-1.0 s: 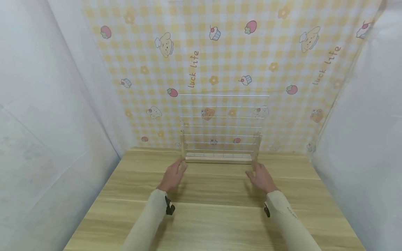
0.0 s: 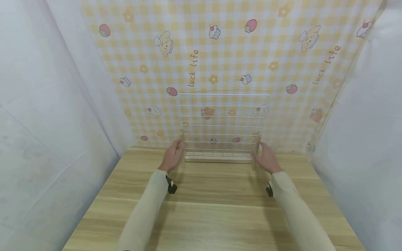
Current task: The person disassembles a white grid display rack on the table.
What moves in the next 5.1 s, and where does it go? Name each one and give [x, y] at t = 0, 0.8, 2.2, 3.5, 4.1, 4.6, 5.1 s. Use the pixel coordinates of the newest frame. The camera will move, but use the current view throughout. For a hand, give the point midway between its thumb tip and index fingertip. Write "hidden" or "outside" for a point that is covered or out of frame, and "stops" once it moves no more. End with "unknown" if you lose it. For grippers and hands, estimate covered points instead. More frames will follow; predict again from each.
white wire grid panel: [222, 125] [221, 126] [208, 138] [206, 138] [206, 138] [207, 132] [208, 121]
wooden rack base: [219, 157] [219, 157] [209, 168] [205, 170] stops
left hand: [180, 141] [181, 131] [168, 155] [166, 158] stops
right hand: [255, 147] [255, 135] [246, 135] [215, 131] [213, 130] [214, 124] [216, 114]

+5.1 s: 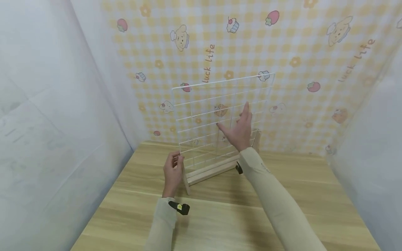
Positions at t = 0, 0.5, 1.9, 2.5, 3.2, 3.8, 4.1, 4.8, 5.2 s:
white wire grid panel: [222, 119] [222, 110] [250, 122] [253, 148] [261, 173] [265, 184] [268, 188] [268, 191] [269, 193]
left hand: [179, 155] [179, 155] [180, 155] [181, 155] [181, 155] [181, 155] [181, 155] [180, 163] [179, 172]
right hand: [230, 112] [230, 101] [261, 108] [263, 131] [261, 155] [261, 165] [261, 170] [258, 175] [256, 178]

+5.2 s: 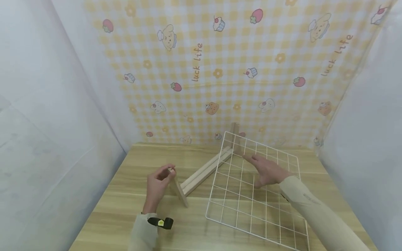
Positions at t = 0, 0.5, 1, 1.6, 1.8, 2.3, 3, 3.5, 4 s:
white wire grid panel: [260, 187] [259, 187] [262, 188] [262, 188] [263, 188] [265, 185] [265, 181] stops
left hand: [172, 170] [174, 176] [177, 180] [183, 184] [188, 187] [199, 189] [208, 188] stops

